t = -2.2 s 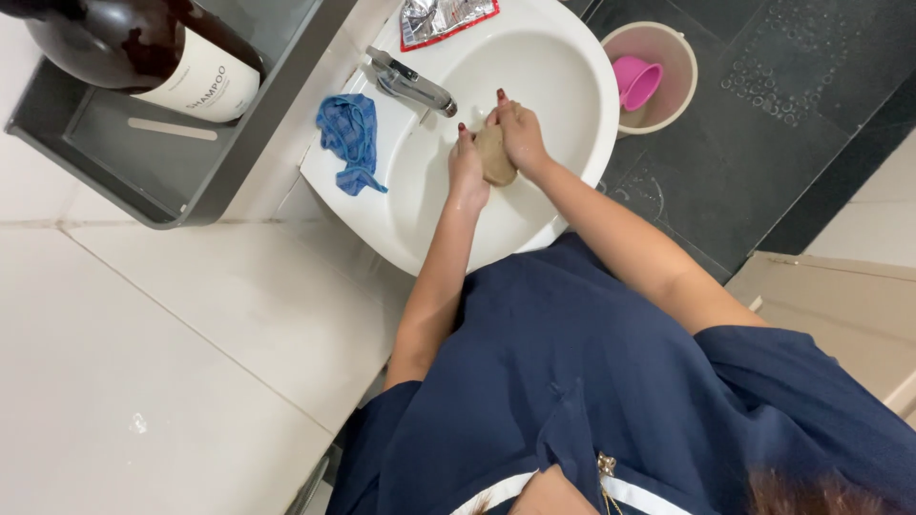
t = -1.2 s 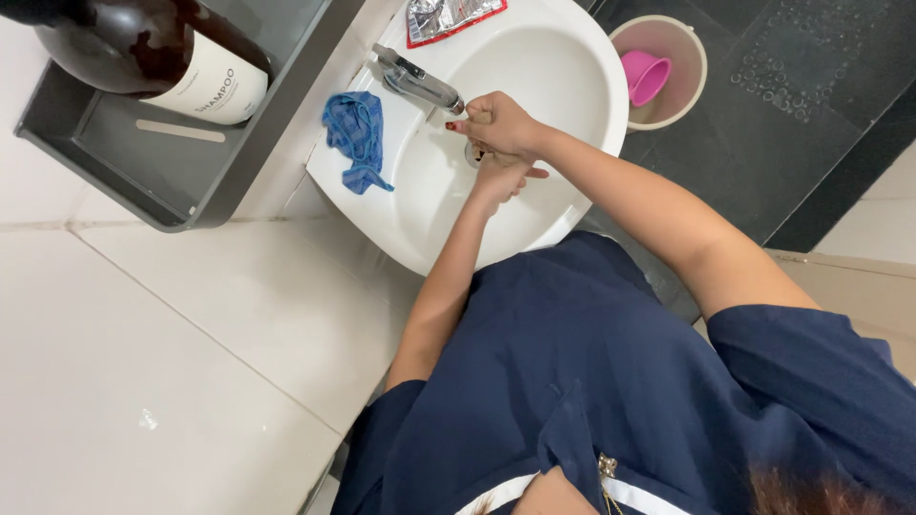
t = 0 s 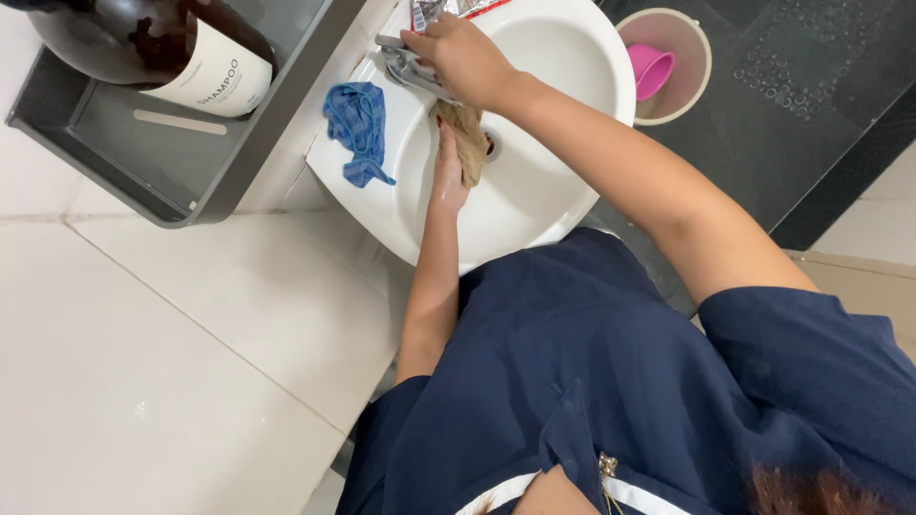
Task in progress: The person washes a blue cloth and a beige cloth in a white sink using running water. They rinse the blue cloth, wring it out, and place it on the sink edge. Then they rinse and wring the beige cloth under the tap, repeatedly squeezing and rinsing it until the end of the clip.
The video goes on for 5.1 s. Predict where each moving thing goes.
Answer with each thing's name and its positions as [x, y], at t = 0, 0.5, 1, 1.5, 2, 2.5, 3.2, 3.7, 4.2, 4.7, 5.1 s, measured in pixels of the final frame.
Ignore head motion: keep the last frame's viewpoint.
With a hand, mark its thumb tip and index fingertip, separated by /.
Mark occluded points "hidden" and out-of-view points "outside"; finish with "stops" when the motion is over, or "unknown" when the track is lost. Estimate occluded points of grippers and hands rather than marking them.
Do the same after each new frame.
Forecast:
beige cloth: [465, 139] [478, 143] [484, 139] [489, 135] [475, 147] [484, 132] [484, 126] [470, 142] [480, 140] [490, 138] [479, 121]
left hand: [444, 124]/[465, 112] [447, 117]/[460, 113] [437, 113]/[460, 105] [461, 119]/[468, 115] [447, 111]/[504, 92] [460, 103]/[483, 103] [452, 123]/[451, 120] [426, 123]/[450, 118] [456, 121]/[471, 112] [446, 104]/[457, 95] [461, 113]/[481, 112]
right hand: [427, 67]/[405, 32] [471, 98]/[469, 85] [465, 110]/[479, 122] [474, 111]/[482, 102] [457, 121]/[470, 127] [478, 90]/[478, 102] [509, 66]/[508, 72] [491, 145]/[484, 126] [455, 125]/[465, 129] [484, 97]/[483, 117] [464, 113]/[464, 116]

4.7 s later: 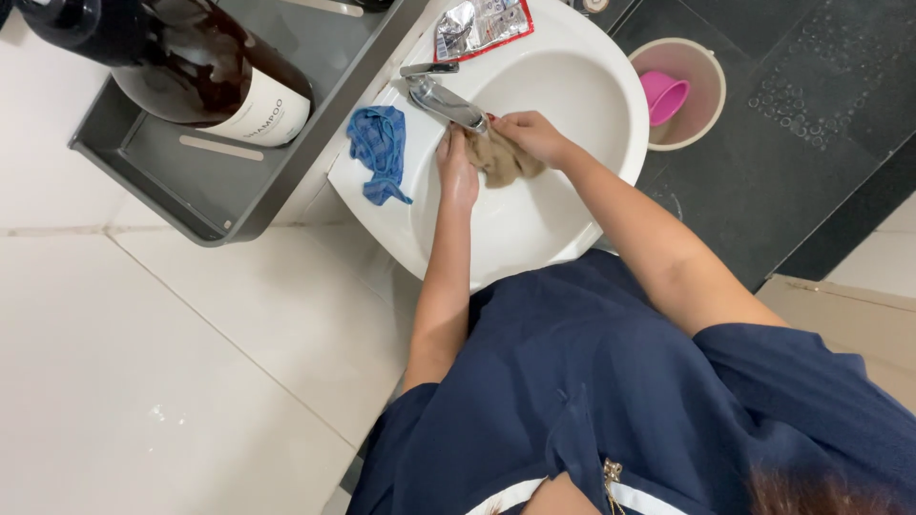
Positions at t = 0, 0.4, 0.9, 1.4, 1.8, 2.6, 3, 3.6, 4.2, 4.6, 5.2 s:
beige cloth: [499, 157] [489, 141] [495, 162] [484, 157] [485, 145] [480, 148] [496, 127] [502, 145] [490, 157] [488, 157] [498, 148]
left hand: [458, 124]/[468, 116] [472, 133]/[491, 133] [480, 147]/[474, 149] [465, 144]/[467, 135] [456, 140]/[480, 132] [460, 128]/[485, 122] [451, 136]/[473, 123] [472, 129]/[467, 119] [462, 127]/[505, 124] [476, 142]/[497, 140] [526, 145]/[523, 148]
right hand: [494, 118]/[493, 137] [475, 133]/[475, 136] [496, 143]/[482, 125] [492, 164]/[486, 145] [466, 148]/[472, 145] [464, 145]/[470, 121] [482, 125]/[489, 126] [496, 104]/[486, 120] [474, 122]/[470, 123] [462, 109]/[462, 128] [464, 108]/[471, 123]

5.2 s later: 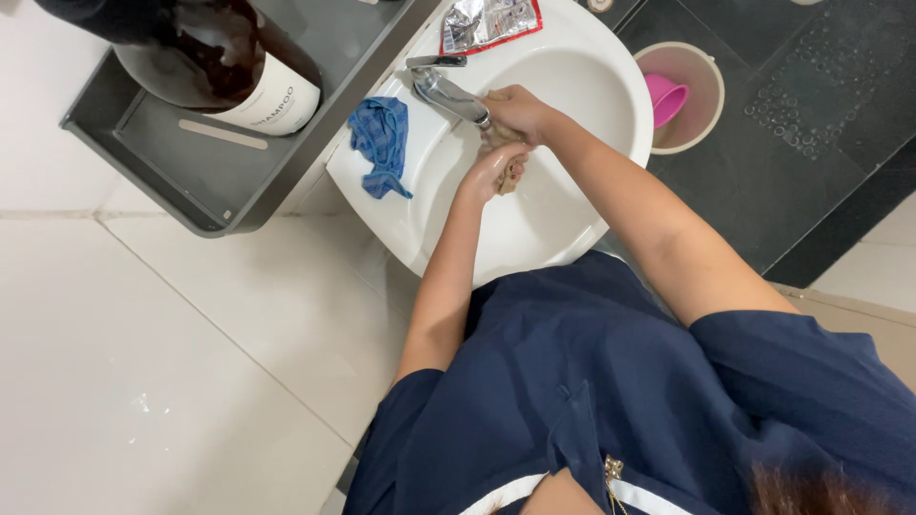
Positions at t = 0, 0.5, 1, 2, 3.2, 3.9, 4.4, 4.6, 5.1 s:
beige cloth: [502, 147] [502, 132] [495, 139] [497, 141] [501, 138] [490, 140] [495, 142] [495, 146] [502, 167]
left hand: [531, 146]/[528, 149] [521, 144]/[510, 146] [517, 152]/[494, 126] [456, 125]/[476, 113] [462, 112]/[485, 105] [466, 124]/[489, 120] [474, 126]/[471, 120] [462, 127]/[466, 144] [439, 135]/[503, 124]
right hand: [472, 105]/[477, 120] [478, 81]/[483, 113] [484, 103]/[481, 108] [508, 97]/[503, 90] [500, 88]/[503, 100] [479, 134]/[491, 145] [506, 101]/[494, 111] [496, 111]/[494, 108] [484, 145]/[473, 142]

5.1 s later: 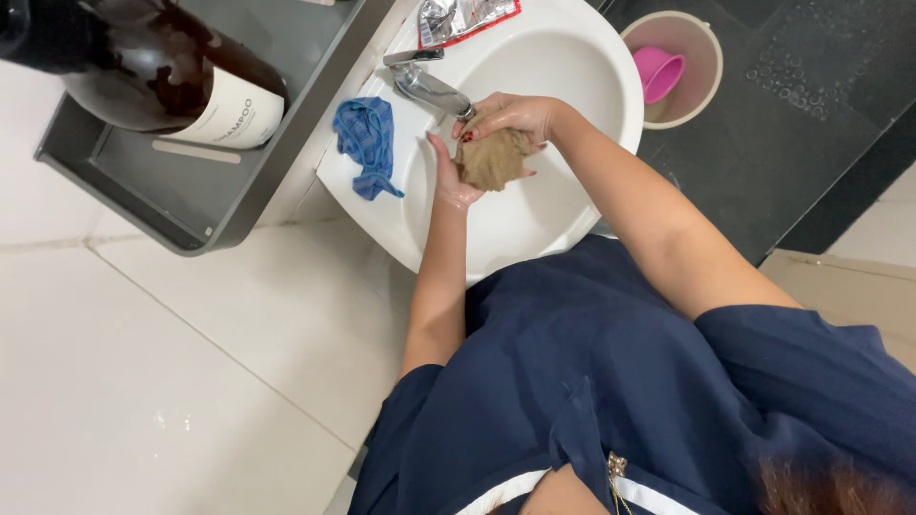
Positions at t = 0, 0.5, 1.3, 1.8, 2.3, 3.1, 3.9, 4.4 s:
beige cloth: [492, 157] [503, 149] [502, 140] [496, 114] [493, 149] [496, 152] [501, 153] [489, 125]
left hand: [427, 129]/[492, 113] [521, 150]/[529, 148] [520, 144]/[508, 147] [511, 135]/[484, 107] [452, 121]/[511, 110] [444, 128]/[520, 134] [516, 139]/[509, 138] [495, 136]/[477, 128]
right hand: [472, 136]/[461, 134] [468, 127]/[461, 130] [479, 107]/[485, 115] [488, 88]/[494, 70] [474, 113]/[454, 96] [473, 109]/[459, 109] [470, 123]/[462, 118] [494, 70]/[487, 91]

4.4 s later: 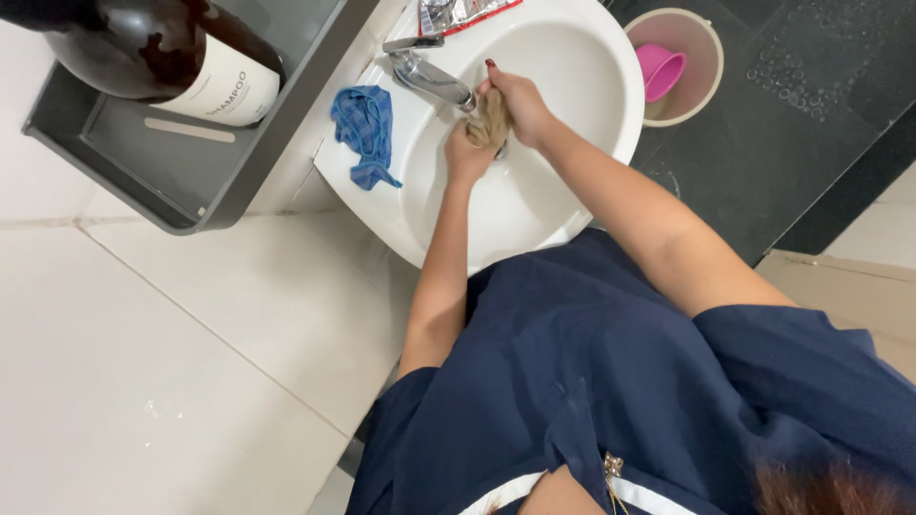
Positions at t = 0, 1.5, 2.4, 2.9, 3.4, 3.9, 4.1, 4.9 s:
beige cloth: [490, 120] [478, 124] [482, 127] [486, 126] [461, 151] [480, 149] [478, 140] [483, 149]
left hand: [496, 131]/[478, 123] [451, 111]/[463, 106] [437, 150]/[431, 151] [469, 158]/[458, 139] [462, 124]/[477, 124] [446, 118]/[474, 112] [441, 121]/[457, 117] [463, 112]/[483, 106]
right hand: [495, 65]/[487, 86] [465, 121]/[475, 122] [516, 17]/[525, 45] [504, 99]/[503, 69] [449, 158]/[451, 147] [469, 114]/[484, 128] [481, 88]/[490, 111] [451, 118]/[460, 111]

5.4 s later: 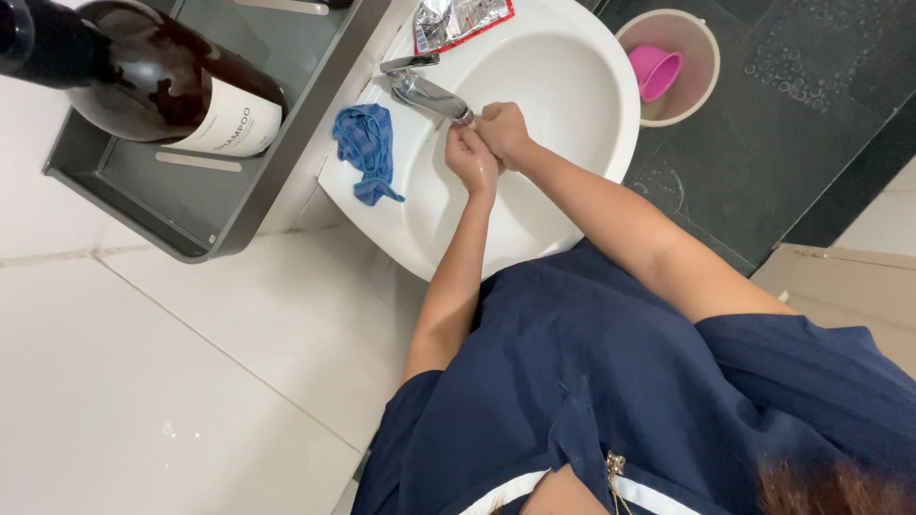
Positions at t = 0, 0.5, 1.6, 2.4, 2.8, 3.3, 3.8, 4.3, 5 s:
beige cloth: [489, 150] [493, 138] [491, 147] [484, 133] [481, 138] [467, 139] [475, 146] [477, 141] [493, 132]
left hand: [458, 122]/[470, 116] [463, 128]/[454, 112] [530, 145]/[524, 148] [505, 145]/[492, 136] [464, 132]/[458, 114] [440, 133]/[448, 115] [451, 125]/[448, 123] [444, 118]/[453, 114] [447, 136]/[464, 131]
right hand: [470, 122]/[481, 131] [475, 89]/[470, 118] [447, 142]/[461, 140] [462, 87]/[467, 104] [485, 104]/[480, 107] [468, 93]/[455, 110] [461, 104]/[468, 122] [477, 100]/[480, 114] [459, 131]/[461, 149]

